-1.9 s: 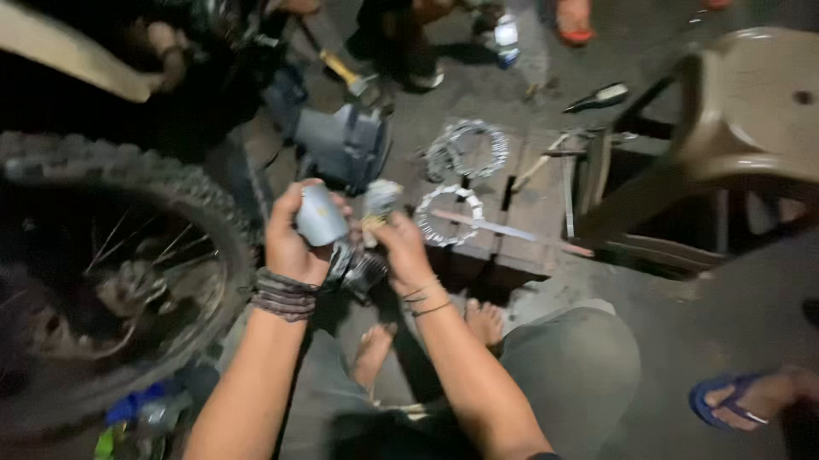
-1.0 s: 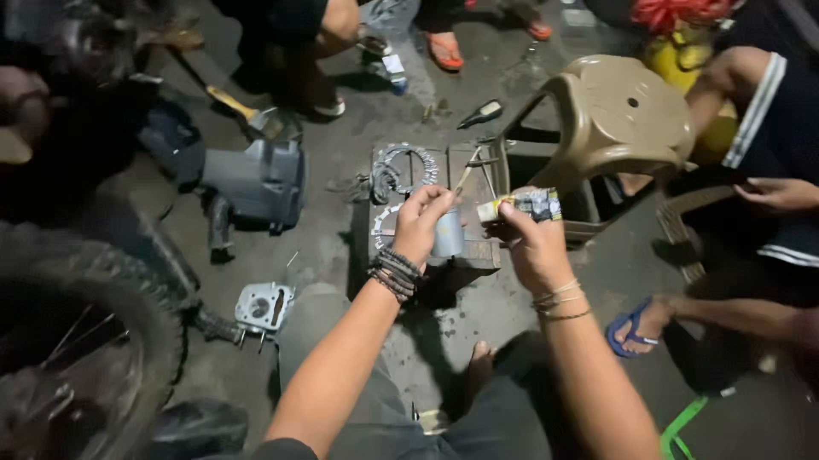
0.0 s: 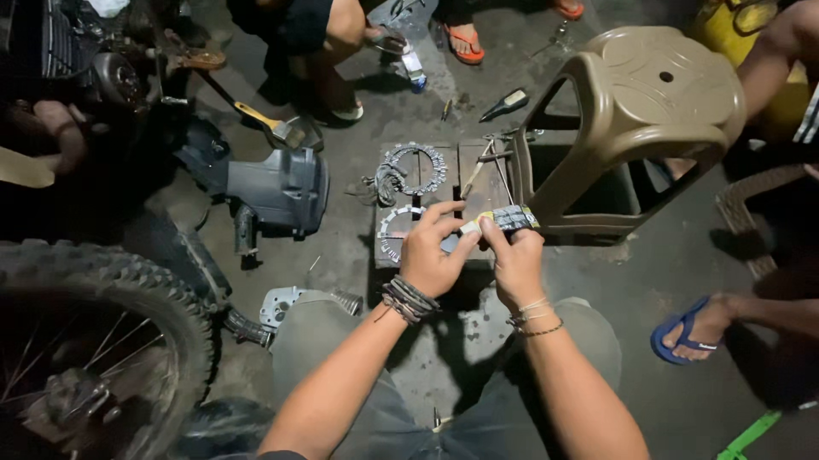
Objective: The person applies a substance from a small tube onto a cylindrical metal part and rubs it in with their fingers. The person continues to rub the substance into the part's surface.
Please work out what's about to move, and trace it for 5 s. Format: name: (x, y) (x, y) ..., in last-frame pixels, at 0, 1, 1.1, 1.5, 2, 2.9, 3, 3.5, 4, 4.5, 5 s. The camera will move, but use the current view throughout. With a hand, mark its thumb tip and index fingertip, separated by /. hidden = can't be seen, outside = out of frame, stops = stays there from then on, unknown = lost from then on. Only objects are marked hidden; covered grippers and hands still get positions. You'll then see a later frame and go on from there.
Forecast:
silver metal piston: (449, 239) (455, 267) (454, 267) (451, 262) (446, 225) (437, 211) (436, 210) (431, 201) (444, 217) (447, 226) (445, 229)
black and yellow squeeze tube: (511, 220) (503, 220) (503, 218) (514, 218) (543, 214) (549, 214) (549, 215) (543, 187) (520, 203) (496, 213) (490, 215)
small white tube cap: (470, 229) (469, 227) (466, 226) (456, 220) (434, 188) hidden hidden hidden hidden hidden hidden
left hand: (476, 231)/(469, 230) (468, 225)/(466, 232) (461, 220)/(464, 234) (453, 212)/(465, 225) (438, 189)/(435, 196) (441, 219)/(431, 219) (449, 221)/(432, 212) (417, 179)/(424, 168) (417, 184)/(440, 187) (431, 194)/(445, 189) (428, 197)/(446, 193)
right hand: (479, 219)/(480, 239) (476, 219)/(475, 233) (477, 220)/(477, 236) (497, 208)/(491, 219) (526, 204)/(516, 215) (531, 205)/(520, 217) (531, 205)/(520, 216) (517, 178)/(506, 197) (482, 210)/(490, 213) (464, 213)/(470, 212) (462, 217)/(469, 216)

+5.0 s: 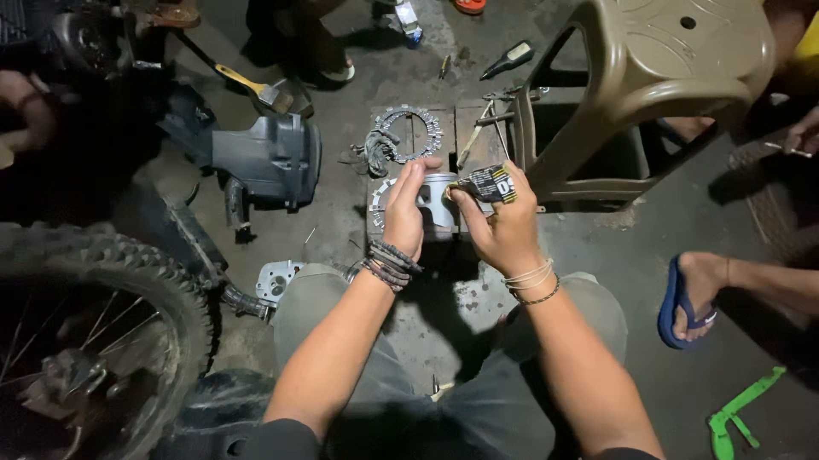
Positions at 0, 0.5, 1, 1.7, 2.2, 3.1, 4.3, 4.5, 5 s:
silver metal piston: (439, 201) (442, 202) (438, 201) (427, 189) (422, 190) (432, 191) (441, 203) (439, 199) (436, 195)
black and yellow squeeze tube: (486, 185) (506, 175) (508, 172) (499, 178) (489, 191) (471, 195) (481, 190) (479, 193) (509, 175)
left hand: (419, 165)/(440, 160) (419, 168)/(443, 162) (405, 165)/(440, 162) (398, 159)/(431, 158) (393, 161)/(426, 157) (412, 163)/(431, 163) (430, 168)/(443, 167) (416, 165)/(428, 165) (409, 163)/(430, 159)
right hand: (456, 188)/(464, 187) (471, 182)/(472, 183) (473, 179)/(474, 178) (471, 189)/(471, 192) (454, 196)/(457, 193) (445, 201)/(458, 201) (450, 190)/(463, 186) (446, 197)/(458, 192) (475, 185)/(479, 184)

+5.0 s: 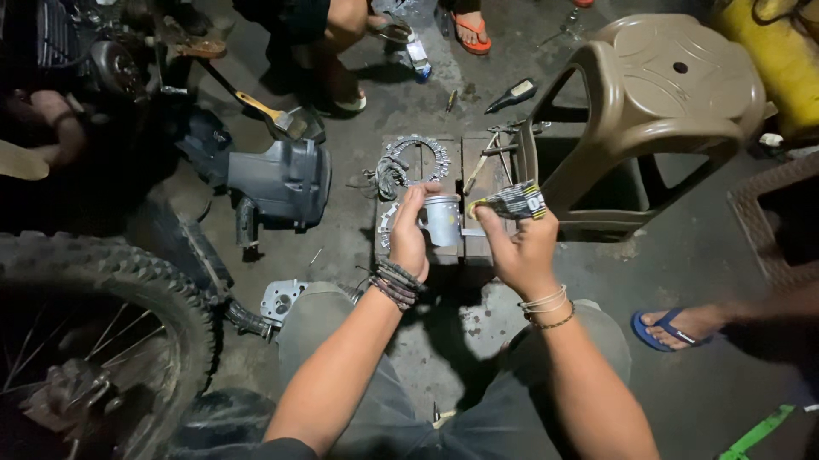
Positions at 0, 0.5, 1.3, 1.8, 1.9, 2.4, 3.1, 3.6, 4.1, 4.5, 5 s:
silver metal piston: (443, 220) (444, 228) (430, 214) (436, 217) (435, 219) (440, 219) (434, 220) (433, 224) (426, 218) stops
black and yellow squeeze tube: (513, 203) (503, 208) (482, 218) (477, 220) (476, 219) (489, 215) (490, 211) (492, 215) (495, 221) (491, 222) (469, 225)
left hand: (418, 189)/(438, 186) (418, 194)/(446, 192) (405, 190)/(427, 189) (415, 194)/(432, 192) (414, 195)/(427, 193) (422, 194)/(435, 192) (413, 191)/(437, 192) (410, 194)/(438, 194) (403, 191)/(437, 188) (402, 190)/(433, 185) (413, 192)/(428, 190)
right hand: (481, 211)/(485, 210) (472, 213)/(475, 213) (456, 220)/(464, 219) (451, 223)/(462, 221) (450, 223)/(462, 223) (462, 217)/(467, 217) (456, 216)/(462, 218) (459, 219)/(463, 216) (462, 223)/(465, 224) (457, 226)/(459, 224) (443, 232)/(453, 232)

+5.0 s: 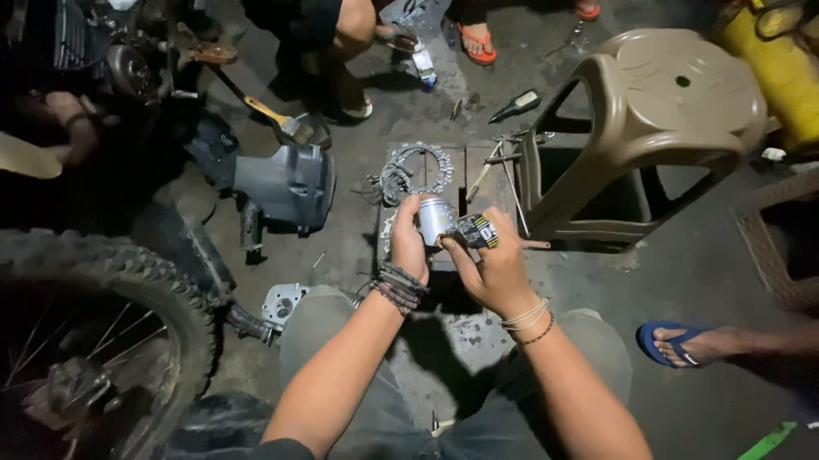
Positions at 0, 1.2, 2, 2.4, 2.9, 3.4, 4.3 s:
silver metal piston: (434, 221) (446, 232) (439, 235) (441, 240) (444, 240) (440, 237) (432, 230)
black and yellow squeeze tube: (472, 231) (511, 215) (500, 229) (511, 220) (521, 220) (507, 224) (507, 225)
left hand: (417, 198)/(432, 197) (428, 201)/(441, 195) (419, 204)/(450, 198) (420, 205)/(452, 203) (423, 206)/(455, 203) (418, 206)/(451, 201) (409, 201)/(441, 200)
right hand: (447, 238)/(456, 239) (472, 223)/(474, 222) (466, 230)/(473, 228) (476, 223)/(479, 223) (485, 224)/(486, 223) (474, 230)/(474, 231) (472, 231)/(473, 229)

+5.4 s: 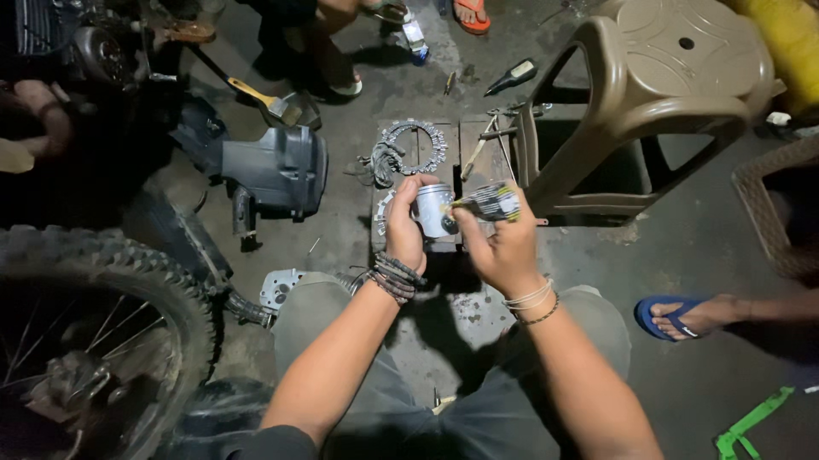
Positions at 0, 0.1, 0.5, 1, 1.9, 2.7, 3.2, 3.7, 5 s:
silver metal piston: (435, 211) (432, 211) (428, 203) (422, 202) (421, 202) (423, 219) (423, 219) (416, 216) (394, 204)
black and yellow squeeze tube: (490, 202) (481, 200) (516, 170) (483, 202) (488, 192) stops
left hand: (409, 183)/(430, 182) (412, 185)/(431, 182) (403, 177)/(424, 176) (399, 177)/(414, 177) (388, 175)/(422, 176) (394, 183)/(429, 182) (393, 183)/(432, 178) (384, 180)/(424, 174) (361, 176)/(397, 166)
right hand: (459, 211)/(463, 208) (454, 210)/(462, 206) (495, 187)/(507, 180) (487, 199)/(494, 202) (489, 201)/(496, 184) (404, 277)/(440, 202) (407, 275)/(441, 197) (414, 282)/(434, 207) (400, 309)/(423, 218)

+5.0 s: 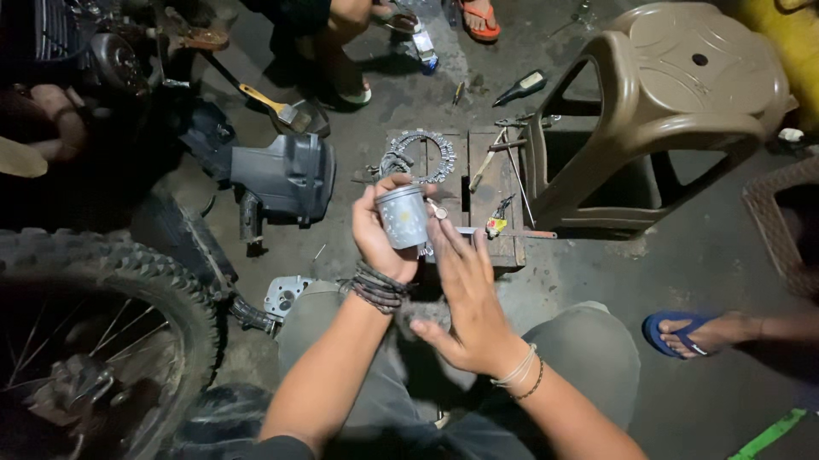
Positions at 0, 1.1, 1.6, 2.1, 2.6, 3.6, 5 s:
silver metal piston: (403, 217) (428, 237) (436, 244) (422, 234) (418, 232) (411, 227) (411, 220)
left hand: (371, 188)/(407, 179) (403, 202)/(435, 194) (408, 204)/(438, 196) (395, 202)/(421, 191) (396, 206)/(422, 194) (377, 197)/(414, 188) (381, 193)/(412, 182)
right hand: (408, 326)/(433, 235) (422, 301)/(451, 215) (434, 300)/(459, 215) (417, 302)/(444, 220) (404, 304)/(428, 222) (414, 312)/(434, 225) (413, 311)/(435, 227)

